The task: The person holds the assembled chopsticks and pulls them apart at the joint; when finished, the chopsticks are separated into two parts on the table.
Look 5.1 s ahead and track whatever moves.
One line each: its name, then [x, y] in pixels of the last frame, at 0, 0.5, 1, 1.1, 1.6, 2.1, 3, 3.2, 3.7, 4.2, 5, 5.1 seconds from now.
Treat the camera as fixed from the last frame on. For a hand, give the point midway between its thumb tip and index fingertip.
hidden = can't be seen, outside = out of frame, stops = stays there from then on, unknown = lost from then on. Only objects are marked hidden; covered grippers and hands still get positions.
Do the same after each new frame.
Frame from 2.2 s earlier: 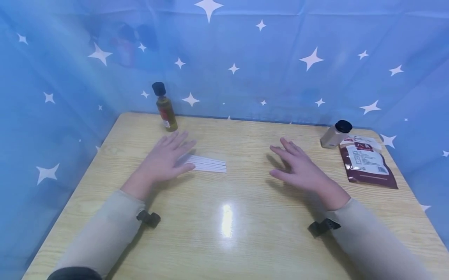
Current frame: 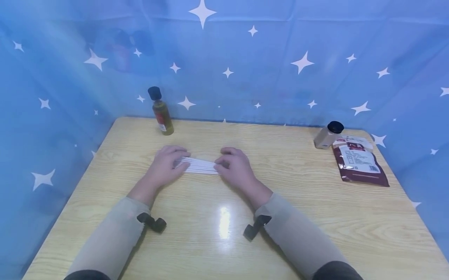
white chopstick half: [187, 158] [187, 157] [187, 155] [187, 155] [192, 154] [203, 152] [217, 152] [221, 152] [232, 153] [246, 155] [255, 154] [255, 153]
white chopstick half: [209, 162] [210, 161] [211, 156] [211, 156] [217, 156] [228, 153] [242, 153] [246, 153] [258, 155] [272, 157] [281, 157] [281, 157]
left hand: [195, 159] [193, 157] [192, 156] [192, 156] [198, 155] [206, 152] [221, 153] [226, 153] [235, 154] [248, 156] [257, 155] [259, 155]
right hand: [221, 165] [224, 161] [224, 158] [224, 159] [229, 158] [239, 154] [255, 154] [259, 154] [269, 155] [284, 158] [293, 157] [292, 158]

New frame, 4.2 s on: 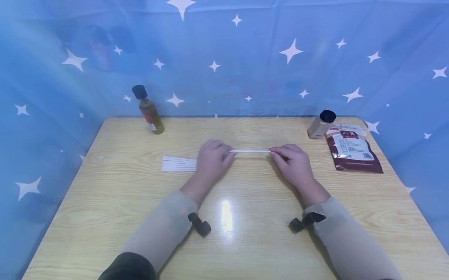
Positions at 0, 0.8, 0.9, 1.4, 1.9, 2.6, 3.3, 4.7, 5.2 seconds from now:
white chopstick half: [236, 151] [246, 149] [246, 148] [252, 149] [256, 150] [257, 152] [255, 151] [250, 147] [250, 145]
white chopstick half: [264, 151] [273, 150] [273, 149] [272, 149] [270, 151] [270, 152] [274, 151] [280, 148] [280, 146]
left hand: [240, 151] [249, 150] [251, 150] [259, 151] [263, 151] [264, 153] [262, 154] [254, 148] [252, 146]
right hand: [276, 151] [286, 150] [285, 151] [278, 150] [273, 152] [273, 153] [277, 151] [284, 148] [285, 146]

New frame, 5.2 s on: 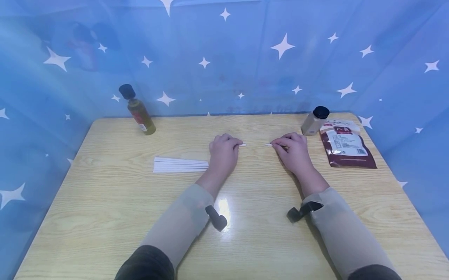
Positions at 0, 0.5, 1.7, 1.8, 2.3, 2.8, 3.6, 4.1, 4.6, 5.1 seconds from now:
left hand: [246, 145] [247, 145] [247, 146] [245, 147] [236, 146] [223, 149] [196, 152] [181, 156] stops
right hand: [279, 144] [279, 144] [274, 142] [270, 144] [250, 149] [236, 152] [210, 157] [199, 160] stops

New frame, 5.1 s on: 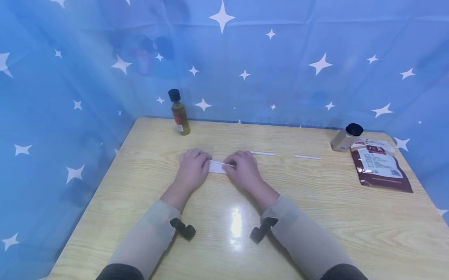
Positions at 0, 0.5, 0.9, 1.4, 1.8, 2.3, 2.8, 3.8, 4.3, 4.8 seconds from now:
white chopstick half: [210, 160] [208, 158] [209, 157] [207, 156] [208, 156] [213, 155] [221, 156] [255, 159] [269, 159] [280, 160]
white chopstick half: [227, 164] [228, 161] [229, 161] [230, 160] [230, 159] [233, 159] [241, 160] [272, 162] [286, 161] [296, 163]
left hand: [215, 159] [215, 157] [216, 157] [216, 156] [216, 156] [220, 157] [226, 157] [255, 161] [269, 160] [279, 162]
right hand: [229, 165] [232, 161] [233, 161] [235, 160] [236, 160] [239, 161] [246, 161] [278, 163] [293, 163] [301, 164]

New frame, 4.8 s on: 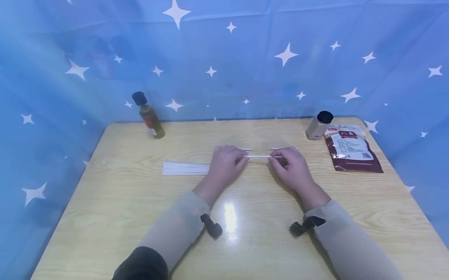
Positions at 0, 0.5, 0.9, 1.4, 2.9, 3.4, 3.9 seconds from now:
white chopstick half: [248, 156] [254, 156] [256, 157] [257, 157] [253, 157] [250, 155] [250, 155]
white chopstick half: [271, 156] [269, 156] [266, 156] [267, 157] [276, 154] [280, 151] [279, 151]
left hand: [254, 157] [262, 157] [265, 157] [265, 157] [260, 157] [257, 154] [255, 153]
right hand: [276, 157] [272, 157] [270, 157] [270, 158] [277, 154] [284, 152] [284, 152]

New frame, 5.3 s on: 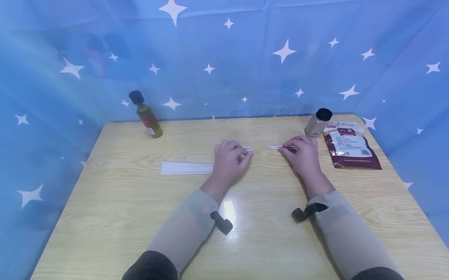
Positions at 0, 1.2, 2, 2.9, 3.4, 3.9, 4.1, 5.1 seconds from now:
left hand: [256, 155] [235, 164] [214, 167] [192, 160] [189, 162] [189, 162] [190, 162] [192, 159]
right hand: [288, 148] [270, 151] [246, 155] [215, 162] [209, 163] [210, 165] [211, 164] [215, 157]

